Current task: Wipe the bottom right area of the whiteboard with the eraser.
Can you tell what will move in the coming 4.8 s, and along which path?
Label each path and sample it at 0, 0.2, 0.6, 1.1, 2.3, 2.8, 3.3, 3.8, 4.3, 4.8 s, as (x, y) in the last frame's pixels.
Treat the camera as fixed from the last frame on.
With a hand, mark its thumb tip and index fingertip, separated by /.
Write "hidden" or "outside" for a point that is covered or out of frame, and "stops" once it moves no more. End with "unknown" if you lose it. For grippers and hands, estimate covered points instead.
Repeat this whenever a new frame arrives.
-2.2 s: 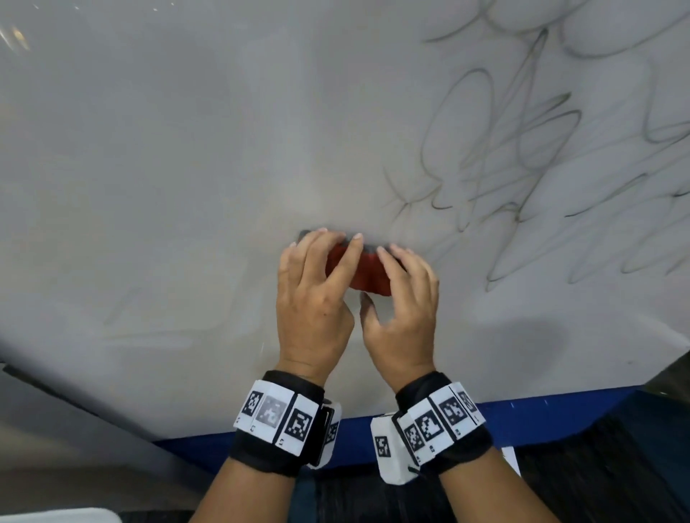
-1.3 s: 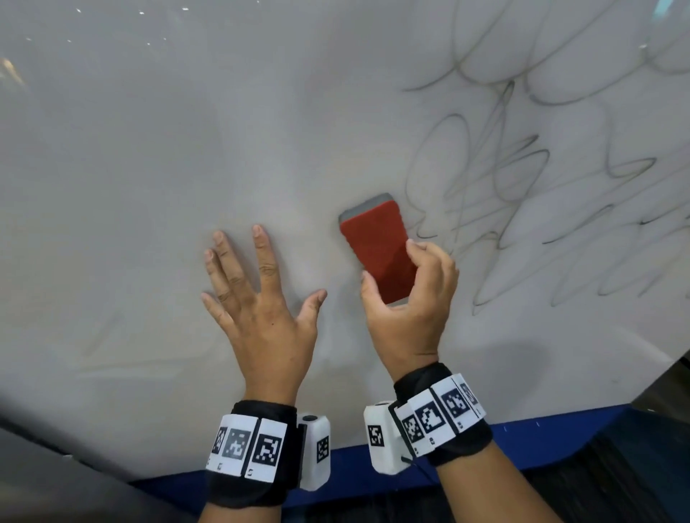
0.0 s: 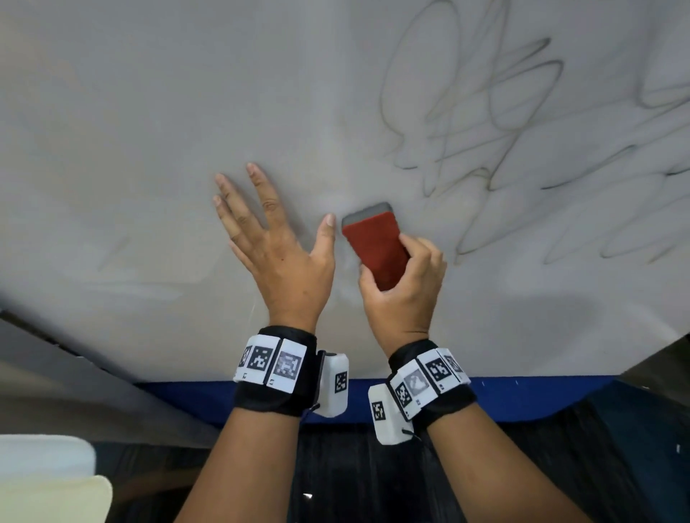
red and gray whiteboard eraser: (378, 247) (418, 236) (424, 242) (422, 241) (457, 238) (454, 239) (468, 233) (439, 245) (508, 229) (538, 224)
left hand: (331, 215)/(251, 173) (332, 215)/(256, 178) (342, 219)/(271, 192) (353, 217)/(285, 195) (385, 223)/(313, 201) (389, 224)/(319, 201) (389, 223)/(320, 200) (391, 224)/(322, 201) (395, 223)/(326, 201) (417, 223)/(358, 189)
right hand: (365, 266)/(404, 235) (396, 254)/(443, 229) (400, 258)/(449, 234) (403, 258)/(447, 233) (433, 253)/(483, 232) (436, 255)/(484, 231) (445, 248)/(497, 227) (423, 263)/(468, 236) (474, 243)/(529, 223) (505, 235)/(565, 219)

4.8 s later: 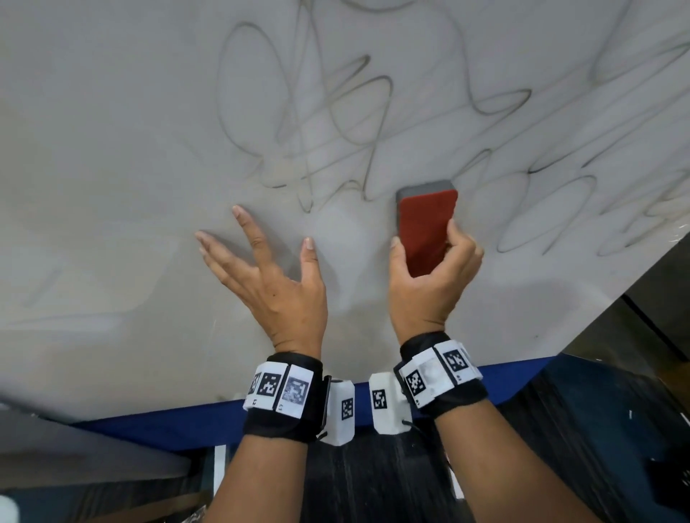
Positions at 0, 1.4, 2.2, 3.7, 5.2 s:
red and gray whiteboard eraser: (425, 229) (450, 230) (473, 232) (458, 243) (503, 184)
left hand: (309, 238)/(241, 210) (348, 245)/(292, 202) (355, 245)/(296, 202) (433, 268)/(463, 219) (471, 220)/(506, 156)
right hand: (397, 241)/(447, 222) (421, 245)/(472, 222) (431, 241)/(481, 226) (493, 250)/(581, 193) (518, 271)/(575, 202)

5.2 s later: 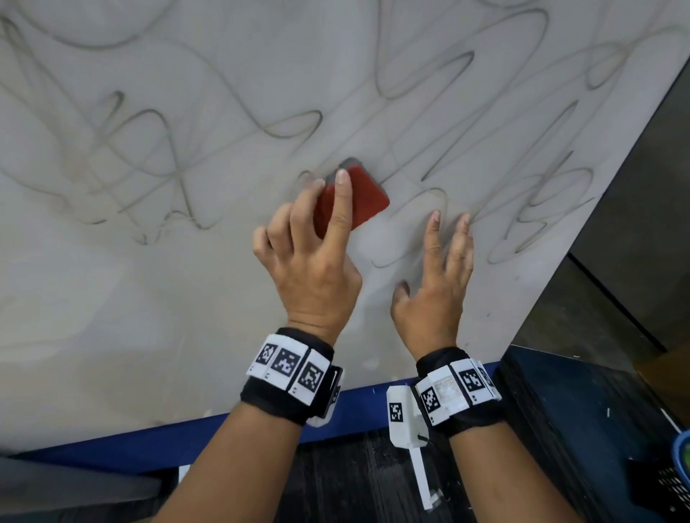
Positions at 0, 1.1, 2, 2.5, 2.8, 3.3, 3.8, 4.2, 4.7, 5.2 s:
red and gray whiteboard eraser: (344, 204) (375, 264) (387, 254) (442, 239) (399, 247) (414, 247) (423, 240) (418, 236) (415, 255) (457, 239)
left hand: (325, 241)/(333, 176) (364, 284)/(396, 242) (364, 261)/(384, 213) (353, 266)/(341, 199) (349, 263)/(340, 203) (350, 265)/(339, 205) (352, 265)/(341, 210) (352, 265)/(343, 210) (347, 274)/(360, 210) (386, 266)/(376, 200)
right hand: (406, 286)/(439, 215) (417, 282)/(469, 214) (388, 274)/(427, 243) (415, 258)/(460, 243) (382, 267)/(422, 245) (387, 266)/(436, 245) (389, 255)/(438, 236) (388, 248)/(434, 231) (391, 270)/(442, 224) (427, 253)/(484, 212)

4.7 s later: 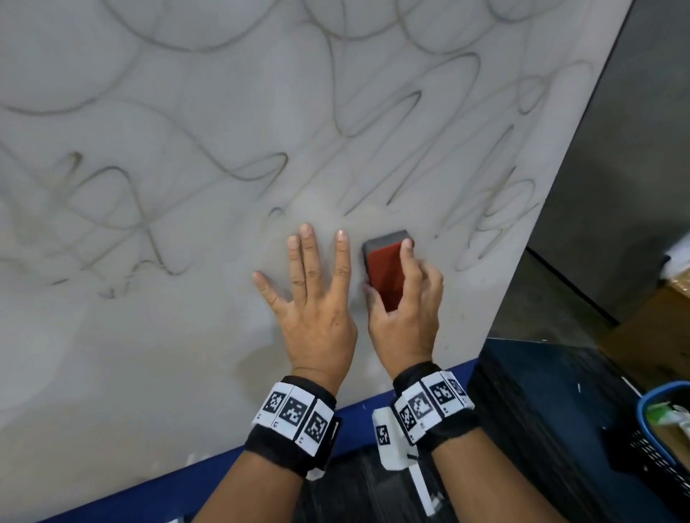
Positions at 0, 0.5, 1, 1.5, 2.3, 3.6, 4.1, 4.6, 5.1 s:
red and gray whiteboard eraser: (390, 271) (427, 251) (438, 253) (425, 255) (439, 251) (506, 226) (503, 211) (518, 217) (401, 234)
left hand: (328, 296)/(334, 234) (363, 283)/(348, 224) (369, 280)/(367, 226) (375, 283)/(370, 222) (378, 284)/(374, 223) (387, 282)/(390, 228) (388, 283)/(392, 230) (372, 291)/(388, 234) (333, 291)/(315, 241)
right hand: (369, 287)/(411, 240) (400, 267)/(447, 224) (410, 266)/(459, 228) (413, 275)/(442, 230) (423, 266)/(457, 223) (486, 231)/(537, 212) (480, 215)/(535, 188) (497, 216)/(547, 200) (369, 247)/(416, 212)

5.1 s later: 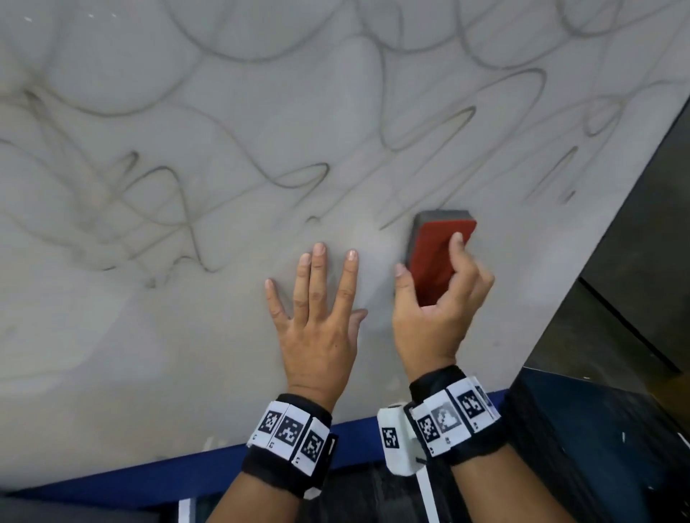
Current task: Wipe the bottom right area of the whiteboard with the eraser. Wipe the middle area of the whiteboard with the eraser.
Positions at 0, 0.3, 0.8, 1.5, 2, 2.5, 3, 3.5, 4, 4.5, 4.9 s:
red and gray whiteboard eraser: (436, 257) (443, 255) (332, 271) (302, 271) (231, 291) (162, 297) (130, 288) (96, 259) (21, 244) (72, 232) (91, 234)
left hand: (359, 306)/(345, 255) (318, 313)/(287, 265) (283, 318)/(250, 272) (227, 325)/(173, 282) (210, 331)/(150, 286) (143, 326)/(95, 288) (148, 319)/(72, 278) (130, 298)/(49, 245) (85, 273)/outside (119, 273)/(28, 218) (122, 280)/(52, 221)
right hand: (400, 266)/(454, 236) (409, 267)/(467, 239) (300, 286)/(338, 254) (277, 286)/(312, 259) (212, 307)/(227, 277) (151, 317)/(162, 285) (225, 276)/(202, 247) (211, 277)/(243, 203) (211, 277)/(242, 205) (214, 279)/(243, 205) (209, 272)/(236, 202)

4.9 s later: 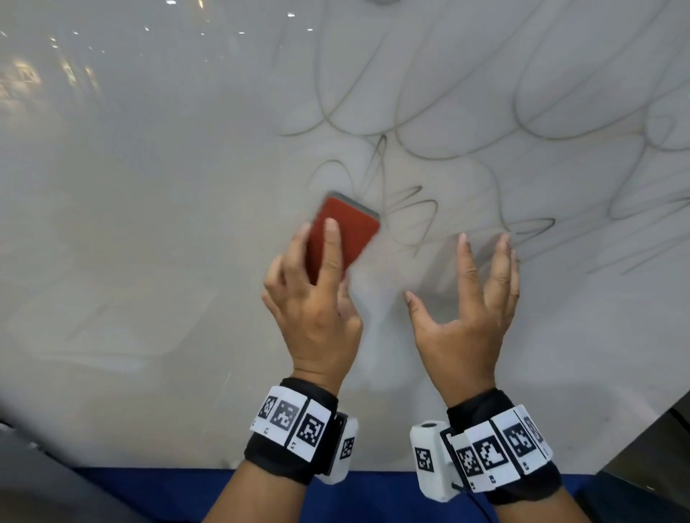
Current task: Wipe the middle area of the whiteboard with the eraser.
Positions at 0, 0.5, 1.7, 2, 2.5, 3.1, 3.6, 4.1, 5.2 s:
red and gray whiteboard eraser: (339, 239) (376, 249) (332, 212) (274, 192) (301, 200) (352, 200) (315, 159) (291, 148) (235, 85)
left hand: (337, 282)/(328, 224) (349, 279)/(372, 230) (325, 254)/(324, 196) (293, 233)/(264, 177) (310, 244)/(294, 191) (327, 233)/(353, 180) (308, 210)/(304, 145) (293, 203)/(283, 134) (261, 148)/(214, 57)
right hand: (407, 289)/(466, 236) (398, 262)/(442, 169) (385, 268)/(444, 169) (385, 270)/(444, 169) (381, 228)/(447, 118) (374, 220)/(436, 111) (371, 224)/(436, 110) (370, 226)/(436, 112) (365, 211)/(433, 82)

